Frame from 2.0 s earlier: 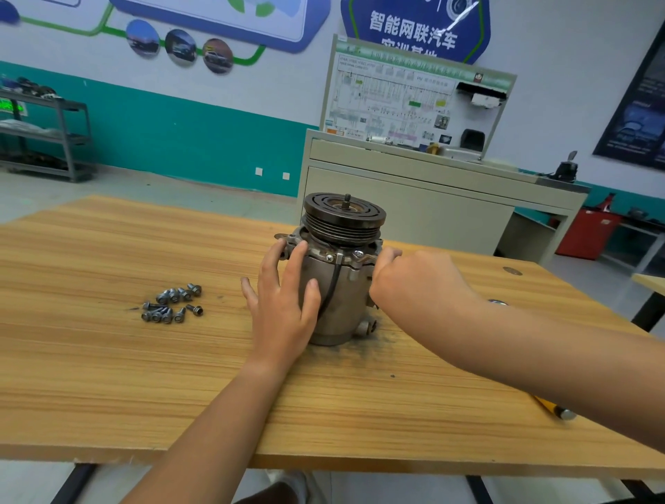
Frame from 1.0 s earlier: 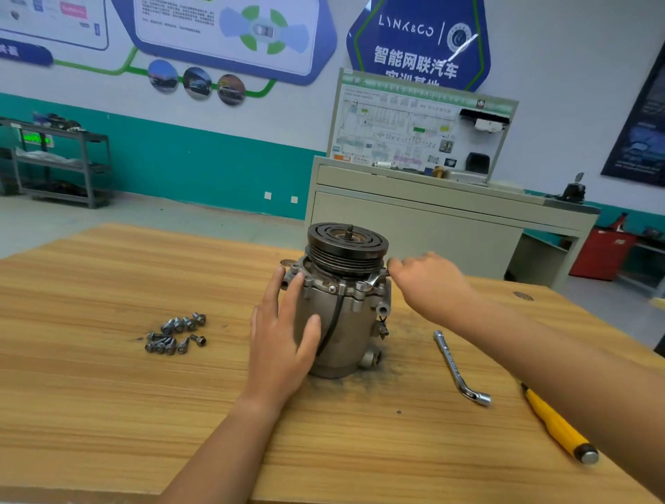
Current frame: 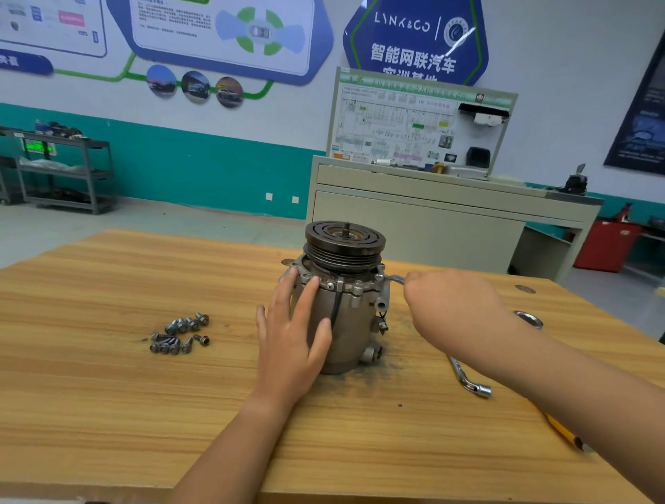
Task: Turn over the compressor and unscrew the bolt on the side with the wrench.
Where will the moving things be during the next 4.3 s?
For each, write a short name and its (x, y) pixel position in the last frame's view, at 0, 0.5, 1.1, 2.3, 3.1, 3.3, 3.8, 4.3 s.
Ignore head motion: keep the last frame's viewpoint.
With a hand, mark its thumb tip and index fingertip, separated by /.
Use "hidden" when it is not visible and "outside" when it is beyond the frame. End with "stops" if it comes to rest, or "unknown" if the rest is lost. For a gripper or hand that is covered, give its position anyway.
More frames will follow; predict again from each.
silver offset ring wrench: (398, 280) (396, 281) (393, 280) (401, 279) (424, 232) (442, 245) (402, 279) (404, 275)
left hand: (324, 316)/(317, 275) (338, 327)/(333, 282) (337, 324)/(327, 277) (337, 315)/(295, 268) (337, 316)/(293, 270) (337, 317)/(290, 269) (336, 317)/(290, 269) (335, 321)/(301, 272)
right hand: (428, 291)/(414, 298) (416, 297)/(411, 279) (427, 299)/(411, 269) (405, 280)/(406, 279) (416, 231)/(412, 223) (431, 256)/(423, 266) (429, 285)/(412, 279) (434, 280)/(418, 269)

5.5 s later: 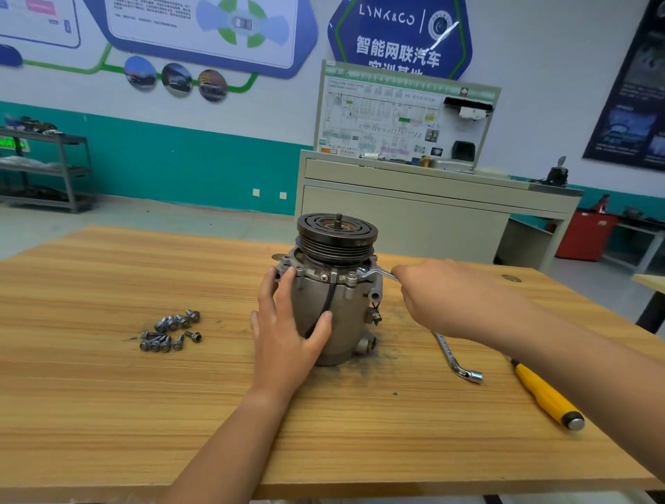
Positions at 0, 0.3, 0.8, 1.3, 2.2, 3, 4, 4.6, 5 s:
silver offset ring wrench: (387, 273) (384, 272) (372, 273) (373, 261) (371, 276) (412, 226) (383, 259) (405, 259) (377, 272)
right hand: (408, 281)/(399, 289) (398, 278)/(405, 295) (388, 283)/(393, 282) (397, 257)/(381, 251) (403, 282)/(391, 285) (414, 244)/(416, 240) (415, 257)/(401, 254) (425, 267)/(417, 262) (420, 285)/(398, 272)

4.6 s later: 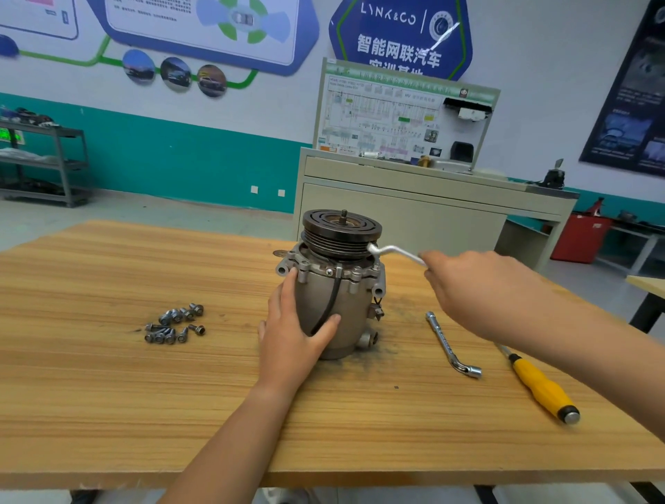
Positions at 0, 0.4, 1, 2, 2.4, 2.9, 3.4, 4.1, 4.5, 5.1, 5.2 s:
silver offset ring wrench: (409, 256) (382, 268) (374, 271) (376, 266) (379, 265) (379, 265) (369, 267) (369, 267) (371, 269) (385, 264) (382, 258)
right hand: (430, 263)/(421, 259) (424, 280)/(402, 268) (412, 296)/(393, 270) (415, 278)/(399, 274) (431, 270)/(399, 253) (422, 272)/(404, 271) (396, 286)/(380, 276) (404, 275)/(387, 282) (400, 274)/(393, 286) (413, 263)/(407, 264) (412, 257)/(398, 254)

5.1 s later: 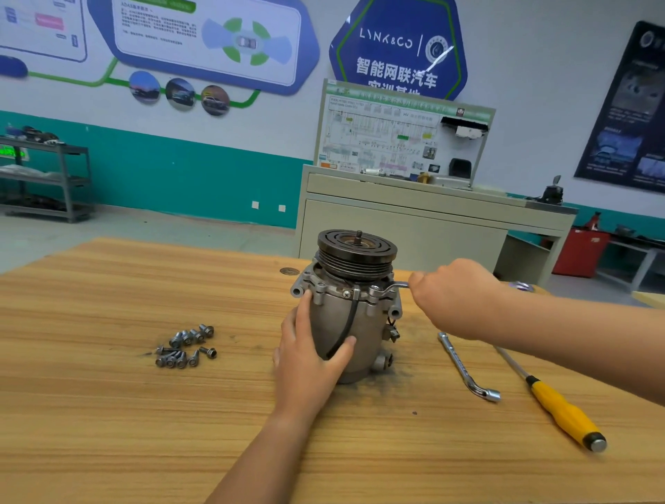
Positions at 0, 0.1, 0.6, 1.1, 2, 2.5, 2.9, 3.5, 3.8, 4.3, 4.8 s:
silver offset ring wrench: (401, 285) (397, 279) (426, 273) (413, 284) (435, 224) (404, 291) (398, 290) (425, 236) (431, 281) (405, 287) (419, 278)
left hand: (354, 336)/(312, 286) (355, 335)/(312, 286) (354, 336)/(312, 285) (354, 336)/(316, 285) (356, 335)/(314, 282) (358, 341)/(328, 283) stops
right hand: (431, 284)/(423, 284) (428, 278)/(413, 274) (429, 288)/(428, 286) (447, 290)/(434, 295) (432, 241)/(432, 242) (428, 304)/(414, 296) (424, 292)/(419, 297) (429, 253)/(424, 244) (440, 282)/(427, 272) (439, 294)/(426, 300) (449, 285)/(440, 290)

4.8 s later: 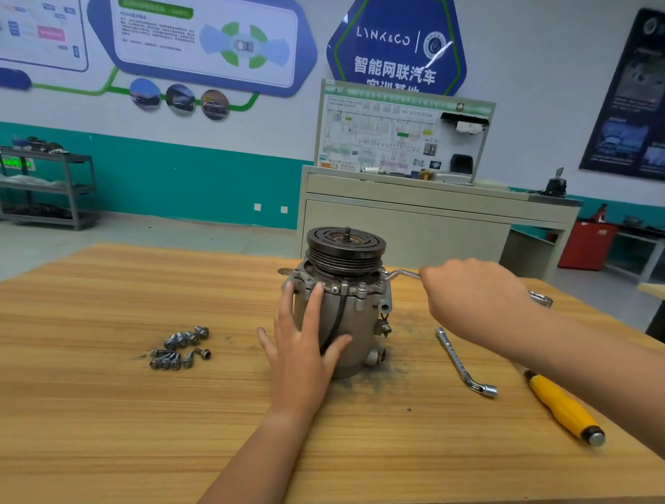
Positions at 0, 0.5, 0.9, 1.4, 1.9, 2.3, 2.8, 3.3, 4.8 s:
silver offset ring wrench: (409, 274) (399, 279) (405, 268) (443, 229) (403, 277) (399, 281) (405, 269) (424, 246) (385, 264)
right hand: (439, 281)/(430, 286) (433, 294)/(416, 286) (431, 265)/(420, 262) (432, 235)/(420, 244) (437, 283)/(424, 285) (438, 290)/(414, 280) (433, 263)/(424, 265) (415, 254)/(415, 264) (405, 260)/(389, 246)

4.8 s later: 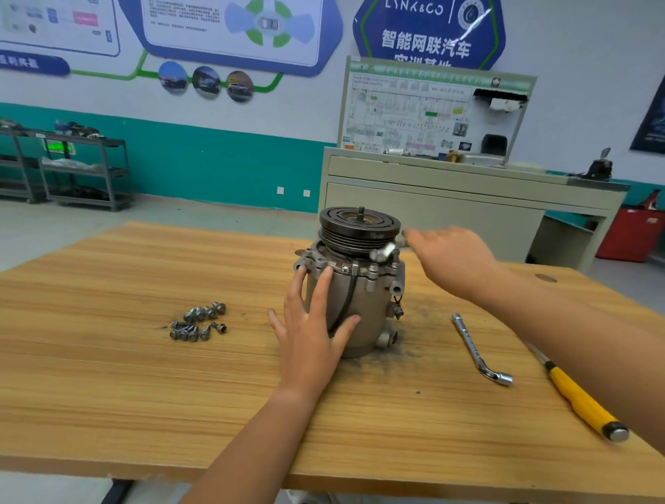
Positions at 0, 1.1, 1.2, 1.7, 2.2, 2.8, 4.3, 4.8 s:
silver offset ring wrench: (400, 245) (417, 262) (417, 262) (418, 262) (415, 260) (421, 256) (424, 258) (450, 212)
left hand: (357, 313)/(330, 263) (348, 311)/(341, 319) (348, 312)/(343, 318) (346, 311)/(344, 319) (346, 313)/(343, 317) (344, 313)/(343, 316) (342, 312)/(321, 291) (351, 318)/(306, 279)
right hand: (420, 242)/(405, 228) (457, 276)/(431, 265) (457, 277)/(432, 267) (458, 281)/(434, 268) (453, 272)/(430, 266) (446, 256)/(440, 255) (448, 259)/(444, 259) (448, 226)/(450, 223)

